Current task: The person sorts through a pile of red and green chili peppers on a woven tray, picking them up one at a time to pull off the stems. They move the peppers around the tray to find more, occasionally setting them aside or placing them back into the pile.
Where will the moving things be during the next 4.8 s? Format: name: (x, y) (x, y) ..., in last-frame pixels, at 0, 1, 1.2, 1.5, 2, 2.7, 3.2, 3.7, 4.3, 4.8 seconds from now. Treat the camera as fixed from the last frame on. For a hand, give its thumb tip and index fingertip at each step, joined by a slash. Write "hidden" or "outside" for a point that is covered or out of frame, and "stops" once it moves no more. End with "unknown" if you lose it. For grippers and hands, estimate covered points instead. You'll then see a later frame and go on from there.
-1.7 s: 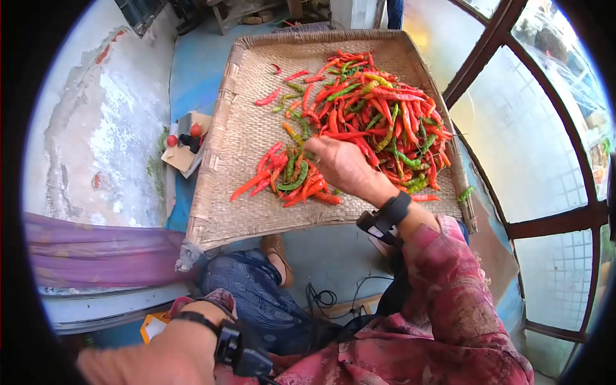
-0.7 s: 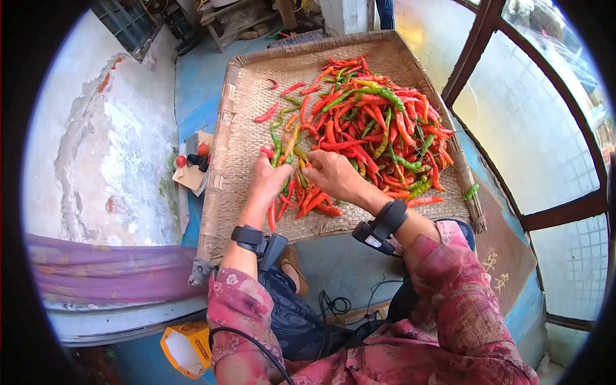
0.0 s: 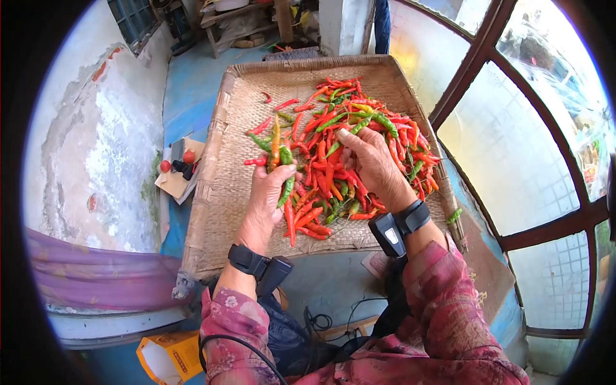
bunch of red, green and yellow chilies: (278, 166) (291, 171) (287, 175) (291, 173) (292, 176) (263, 173) (286, 172) (280, 170) (296, 179) (275, 169)
thick green chili: (287, 176) (302, 182) (297, 185) (301, 184) (303, 187) (332, 147) hidden hidden hidden hidden
yellow-orange chili: (275, 141) (290, 151) (285, 156) (292, 156) (306, 148) (267, 140) (300, 139) (307, 143) hidden hidden
wrinkled green chili: (261, 143) (271, 149) (268, 155) (273, 153) (278, 155) (240, 157) (272, 147) (268, 148) (301, 158) (270, 144)
long red chili: (290, 219) (303, 228) (295, 235) (298, 234) (295, 232) (284, 220) (291, 227) (287, 227) (292, 232) (289, 220)
left hand: (293, 166)/(291, 156) (309, 173)/(302, 157) (305, 178)/(299, 166) (309, 177)/(304, 164) (306, 177)/(301, 156) (269, 160)/(268, 156) (298, 165)/(304, 164) (298, 170)/(296, 163) (318, 178)/(313, 164) (286, 162)/(282, 158)
right hand: (342, 131)/(339, 143) (310, 158)/(314, 174) (330, 136)/(327, 149) (334, 138)/(326, 147) (311, 168)/(312, 175) (346, 131)/(341, 139) (305, 165)/(306, 177) (371, 111)/(364, 120) (320, 171)/(314, 159) (336, 149)/(329, 136)

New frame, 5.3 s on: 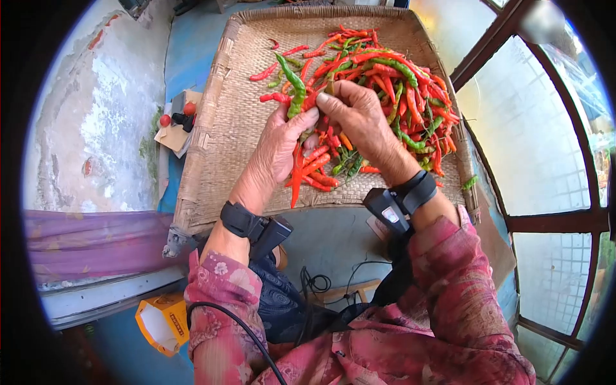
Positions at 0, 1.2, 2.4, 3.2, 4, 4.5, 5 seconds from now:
bunch of red, green and yellow chilies: (296, 111) (237, 90) (255, 76) (262, 98) (295, 94) (306, 102) hidden
wrinkled green chili: (294, 82) (212, 73) (231, 59) (248, 87) (290, 85) (304, 91) (293, 94)
long red chili: (296, 177) (266, 129) (283, 143) (323, 159) (378, 59) stops
left hand: (315, 107)/(319, 104) (245, 73)/(250, 79) (274, 65)/(274, 74) (278, 94)/(283, 99) (307, 101)/(314, 111) (316, 111)/(323, 123) (310, 111)/(324, 131)
right hand: (321, 96)/(319, 105) (276, 162)/(282, 155) (265, 202)/(264, 212) (311, 142)/(320, 151) (345, 91)/(341, 102) (340, 94)/(336, 104) (363, 79)/(361, 88)

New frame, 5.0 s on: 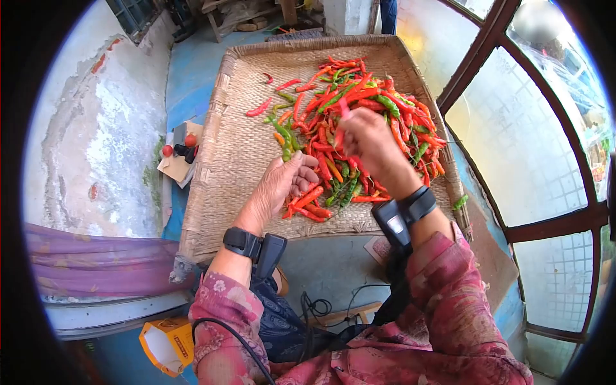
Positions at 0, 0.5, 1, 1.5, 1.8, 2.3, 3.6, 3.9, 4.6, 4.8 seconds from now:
small bunch of orange-red chilies: (308, 204) (308, 204) (316, 192) (278, 165) (280, 163) (269, 158) (284, 158) (284, 158) (282, 168) (284, 167)
wrinkled green chili: (284, 134) (317, 130) (387, 88) (387, 88) (387, 88) (387, 88) hidden hidden hidden hidden
plump orange-red chili: hidden hidden hidden (266, 144) (265, 141) (251, 140) (272, 137) (282, 135) (360, 114) hidden
left hand: (300, 149)/(315, 166) (327, 187)/(318, 180) (314, 207)/(313, 177) (281, 165)/(283, 150) (288, 162)/(290, 148) (279, 156)/(277, 147) (296, 153)/(298, 154) (295, 156)/(294, 158) (296, 159)/(299, 151) (302, 156)/(303, 148)
right hand: (347, 116)/(346, 125) (314, 146)/(320, 153) (319, 138)/(314, 145) (320, 146)/(322, 151) (303, 150)/(304, 163) (365, 97)/(356, 106) (319, 141)/(326, 147) (356, 102)/(347, 108) (334, 120)/(330, 133) (298, 164)/(305, 165)

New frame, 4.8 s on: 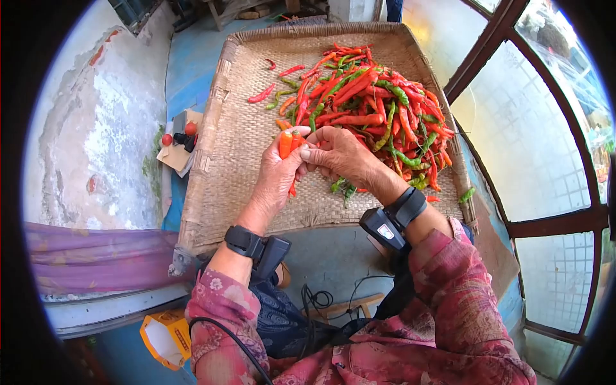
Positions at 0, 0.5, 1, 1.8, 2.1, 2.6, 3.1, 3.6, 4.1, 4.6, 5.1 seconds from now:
small bunch of orange-red chilies: (290, 154) (282, 159) (275, 160) hidden hidden hidden hidden hidden hidden hidden hidden
bunch of long red chilies: hidden hidden hidden (322, 108) (320, 101) (334, 104) (335, 133) (355, 129) (351, 122) (360, 111) (352, 110)
slim orange-red chili: hidden hidden hidden hidden hidden hidden hidden (327, 142) (303, 126) (276, 168) (276, 168)
left hand: (307, 143)/(308, 134) (278, 135)/(293, 132) (270, 134)/(281, 133) (283, 133)/(282, 130) (315, 119)/(302, 116) (329, 121)/(325, 115) (337, 155)/(333, 151) (325, 148)/(322, 138) (275, 127)/(278, 127) (284, 137)/(281, 134) (279, 141)/(279, 143)
right hand: (303, 151)/(310, 152) (350, 98)/(341, 107) (321, 130)/(323, 142) (363, 86)/(358, 99) (365, 95)/(358, 105) (356, 108)/(355, 116) (305, 145)/(317, 126) (331, 134)/(333, 128) (331, 136)/(329, 127) (333, 129)/(329, 111) (331, 127)/(326, 112)

